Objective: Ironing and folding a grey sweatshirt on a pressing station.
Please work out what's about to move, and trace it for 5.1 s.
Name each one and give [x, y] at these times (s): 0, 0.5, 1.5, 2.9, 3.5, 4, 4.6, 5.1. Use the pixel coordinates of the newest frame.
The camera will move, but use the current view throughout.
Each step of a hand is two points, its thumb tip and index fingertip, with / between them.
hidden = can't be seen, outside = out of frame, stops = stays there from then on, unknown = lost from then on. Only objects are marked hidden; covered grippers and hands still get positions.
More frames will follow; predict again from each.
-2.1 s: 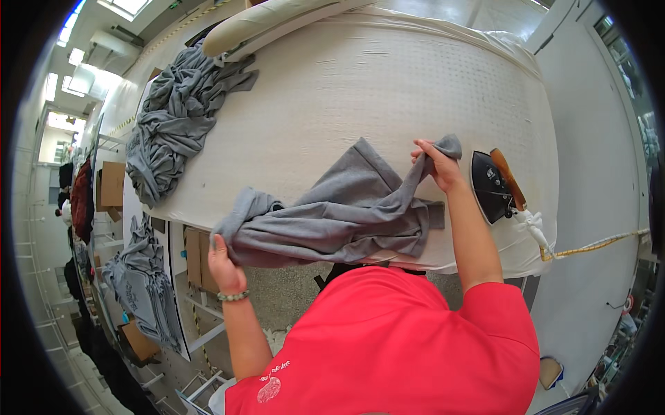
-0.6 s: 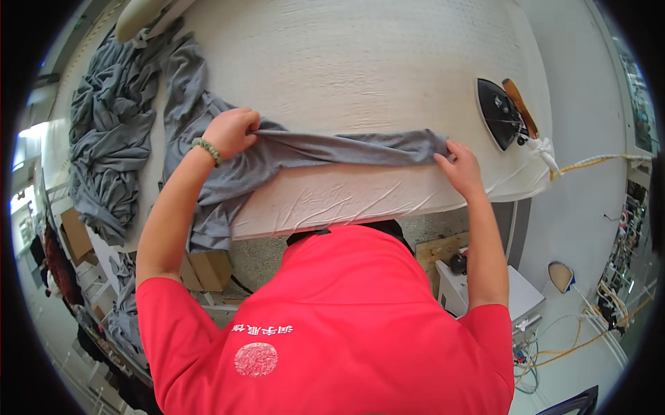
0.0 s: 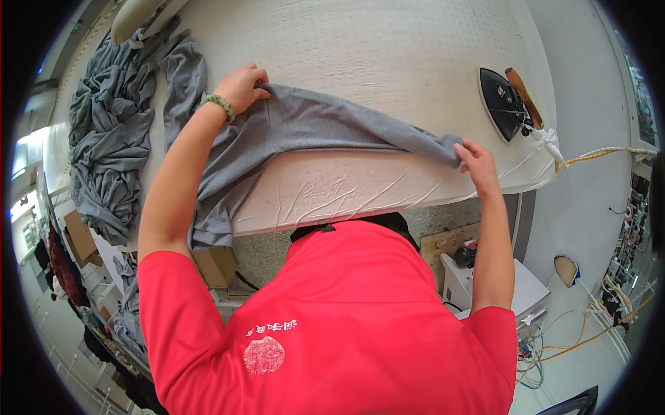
grey hooded sweatshirt with MERCI print: [244, 140] [248, 128] [224, 136] [231, 145] [238, 140] [240, 140] [243, 151] [240, 150]
left hand: [262, 92]/[260, 82] [258, 72]/[254, 68] [281, 136]/[287, 128] [346, 172]/[349, 150] [356, 174]/[363, 150] [387, 175]/[394, 151] [425, 175]/[429, 154] [439, 169]/[443, 150]
right hand: [454, 149]/[452, 145] [452, 141]/[454, 129] [454, 143]/[454, 130] [376, 166]/[371, 145] [439, 124]/[445, 107] [453, 138]/[459, 124] [447, 140]/[450, 119] [456, 137]/[455, 125]

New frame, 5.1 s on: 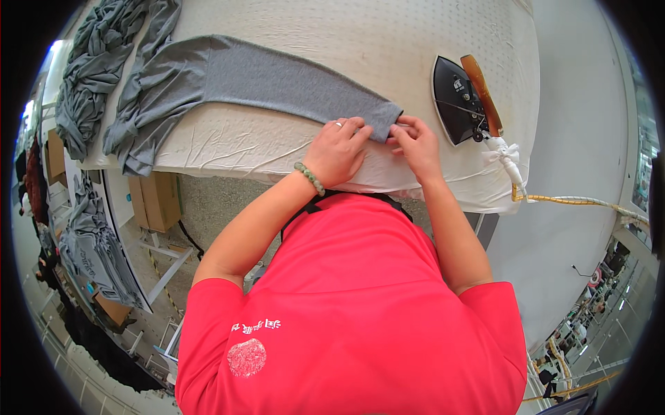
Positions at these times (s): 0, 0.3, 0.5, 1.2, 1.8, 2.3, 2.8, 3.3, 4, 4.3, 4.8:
grey hooded sweatshirt with MERCI print: [171, 88] [174, 86] [174, 86] [172, 87] [169, 87] [162, 100] [165, 95] [175, 92] [143, 46] [266, 89] [277, 104]
black steam iron with wooden handle: [461, 99] [461, 99] [461, 99] [424, 115] [361, 134] [249, 104] [213, 71] [430, 41] [417, 35] [417, 35] [413, 29]
left hand: [360, 152]/[369, 132] [368, 162]/[380, 141] [367, 162]/[379, 141] [372, 158]/[381, 144] [298, 119]/[297, 115] [216, 110]/[214, 105] [142, 99]/[135, 90] [139, 107]/[128, 106] unknown
right hand: [391, 124]/[398, 113] [393, 109]/[396, 98] [406, 109]/[402, 92] [438, 109]/[448, 102] [368, 138]/[384, 127] [256, 112]/[275, 96] [225, 66]/[243, 55] [436, 35]/[445, 40] [458, 96]/[466, 98] [553, 175]/[558, 175] [407, 38]/[420, 6]

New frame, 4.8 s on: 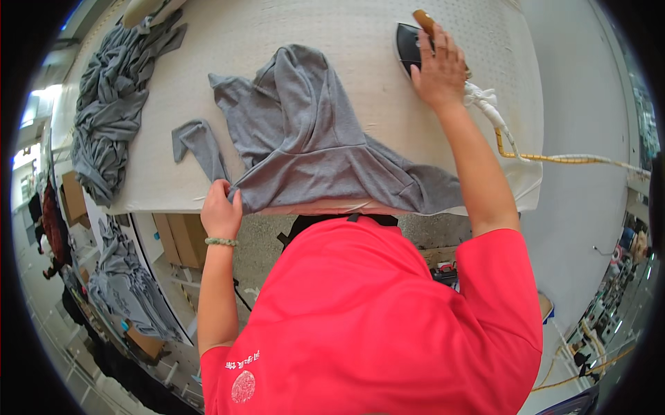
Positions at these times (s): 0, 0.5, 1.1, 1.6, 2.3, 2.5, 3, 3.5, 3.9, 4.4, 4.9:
grey hooded sweatshirt with MERCI print: [306, 140] [303, 143] [305, 144] [288, 142] [278, 153] [284, 152] [281, 159] [279, 148] [265, 146] [195, 58] [169, 39]
black steam iron with wooden handle: [422, 54] [436, 54] stops
left hand: [238, 192]/[231, 190] [243, 187]/[235, 182] [242, 183]/[238, 184] [194, 180]/[193, 175] [193, 196]/[195, 192] [210, 201]/[210, 202] [205, 202]/[206, 204] [190, 227]/[191, 230] [179, 204]/[179, 206] [80, 72]/[80, 66] unknown
right hand: [418, 63]/[425, 32] [408, 173]/[412, 168] [403, 186]/[409, 182] [420, 167]/[424, 159] [404, 148]/[419, 140] [393, 193]/[405, 183] [397, 227]/[402, 224] [354, 120]/[357, 120] [319, 102]/[320, 97] [491, 45]/[489, 41] [557, 395]/[593, 307]

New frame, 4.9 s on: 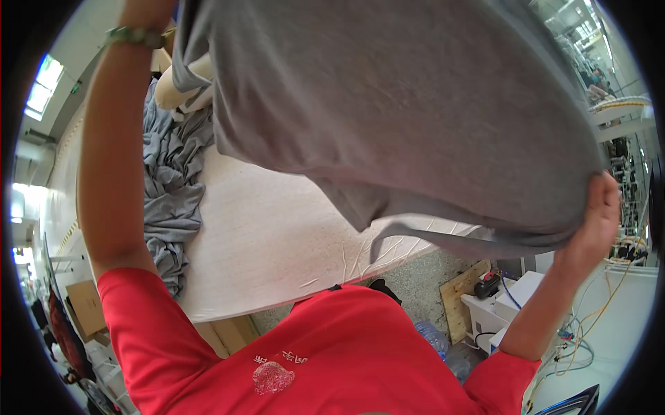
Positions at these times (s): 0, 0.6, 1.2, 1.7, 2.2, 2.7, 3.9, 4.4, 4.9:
grey hooded sweatshirt with MERCI print: [395, 114] [491, 104] [350, 164] [357, 165] [341, 172] [348, 172] [368, 152] [371, 151] [375, 145]
left hand: outside outside [247, 134]/[252, 127] [328, 215]/[327, 213] [301, 282]/[298, 287] [324, 284]/[317, 290] [385, 94]/[384, 88] [395, 103]/[392, 97] [388, 84]/[386, 80]
right hand: [595, 182]/[588, 169] [600, 172]/[597, 169] [313, 275]/[308, 266] [424, 200]/[433, 192] [421, 198]/[426, 190] [431, 195]/[434, 193] [394, 98]/[396, 102] [400, 100]/[406, 102] [425, 185]/[433, 178]

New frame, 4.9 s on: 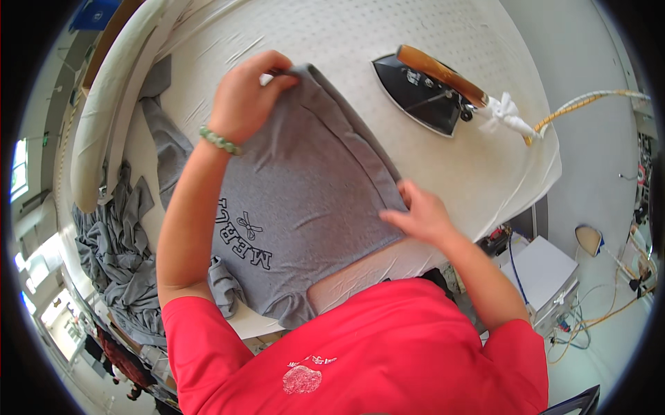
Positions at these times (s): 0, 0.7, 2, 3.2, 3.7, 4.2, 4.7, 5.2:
grey hooded sweatshirt with MERCI print: [291, 192] [302, 257] [287, 251] [296, 205] [297, 195] [289, 197] [286, 200] [294, 195]
left hand: [290, 81]/[288, 72] [175, 51]/[184, 36] [116, 156]/[119, 139] [272, 62]/[279, 52] [309, 66]/[308, 56] [220, 145]/[212, 149] [316, 103]/[310, 78] [332, 101]/[317, 72]
right hand: [385, 211]/[399, 195] [407, 306]/[415, 303] [409, 278]/[412, 270] [407, 241]/[421, 246] [394, 200]/[402, 187] [304, 113]/[306, 76] [319, 92]/[322, 69] [321, 71]/[328, 72]

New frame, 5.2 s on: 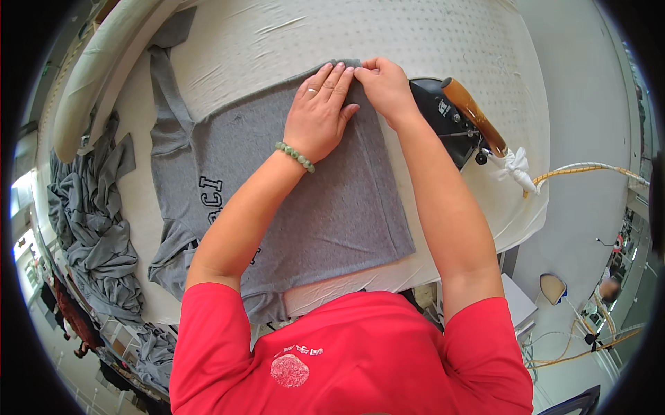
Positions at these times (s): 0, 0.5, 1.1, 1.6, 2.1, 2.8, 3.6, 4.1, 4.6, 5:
grey hooded sweatshirt with MERCI print: [291, 192] [294, 198] [282, 195] [294, 204] [297, 197] [296, 185] [293, 193] [295, 189] [292, 183] [290, 207]
left hand: [355, 106]/[350, 72] [363, 109]/[352, 71] [381, 160]/[373, 123] [364, 155]/[378, 146] [342, 83]/[340, 63] [344, 68]/[339, 57] [355, 113]/[350, 71] [366, 115]/[355, 73] [392, 178]/[381, 139] [415, 233]/[411, 204]
right hand: [352, 72]/[357, 74] [393, 237]/[396, 232] [393, 225]/[408, 222] [394, 215]/[406, 216] [351, 215]/[364, 179] [352, 208]/[364, 172] [355, 83]/[364, 73] [381, 167]/[384, 167] [404, 227]/[407, 220] [340, 189]/[349, 149]

